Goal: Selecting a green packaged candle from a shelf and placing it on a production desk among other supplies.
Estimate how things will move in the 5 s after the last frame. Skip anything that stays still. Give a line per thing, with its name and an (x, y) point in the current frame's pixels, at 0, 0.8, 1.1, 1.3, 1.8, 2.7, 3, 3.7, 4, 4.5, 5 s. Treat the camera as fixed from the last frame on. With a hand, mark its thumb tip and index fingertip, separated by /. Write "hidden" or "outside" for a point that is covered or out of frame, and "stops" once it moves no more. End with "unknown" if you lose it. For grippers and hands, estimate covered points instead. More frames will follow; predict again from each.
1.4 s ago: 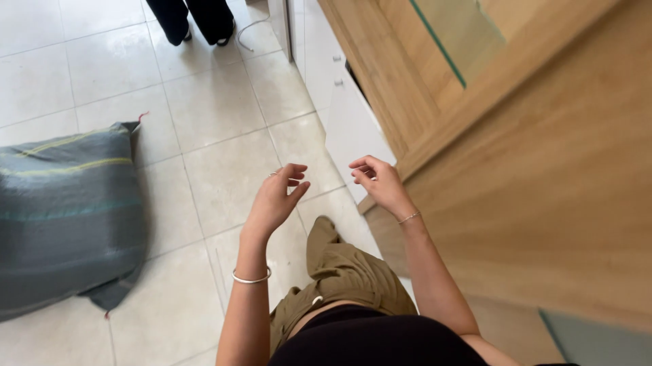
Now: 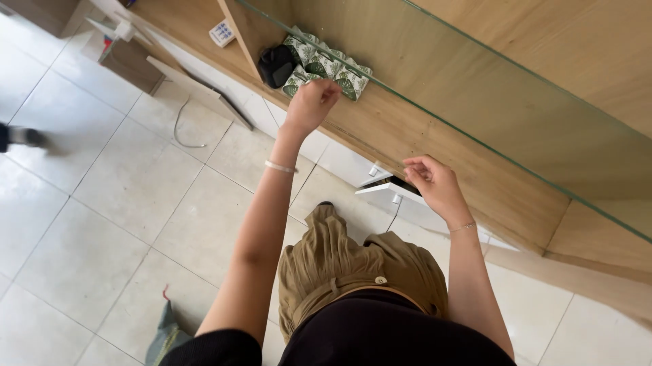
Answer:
green and white leaf-patterned candle box: (351, 80) (363, 105) (403, 187) (448, 263) outside outside outside outside outside outside outside
left hand: (338, 95)/(337, 90) (364, 99)/(365, 94) (404, 179)/(403, 173) (454, 256)/(450, 246) outside outside outside outside outside outside outside
right hand: (406, 172)/(404, 164) (409, 201)/(410, 195) (442, 261)/(444, 254) (461, 323)/(474, 311) outside outside outside outside outside outside outside

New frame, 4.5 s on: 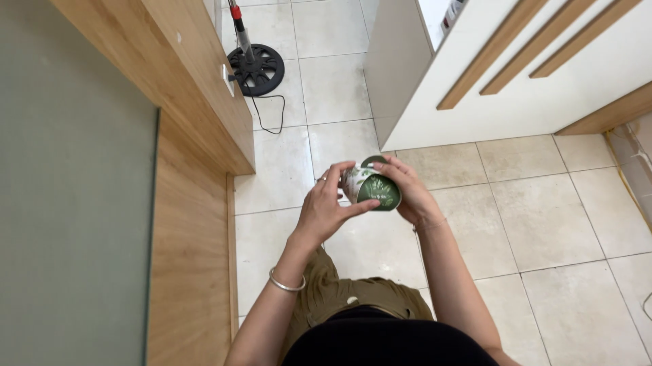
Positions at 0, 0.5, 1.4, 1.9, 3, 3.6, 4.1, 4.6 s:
green and white leaf-patterned candle box: (373, 186) (349, 69) outside outside outside outside outside outside
left hand: (380, 205)/(353, 166) (338, 58)/(333, 49) outside outside outside outside outside outside
right hand: (380, 165)/(373, 162) (358, 55)/(356, 56) outside outside outside outside outside outside

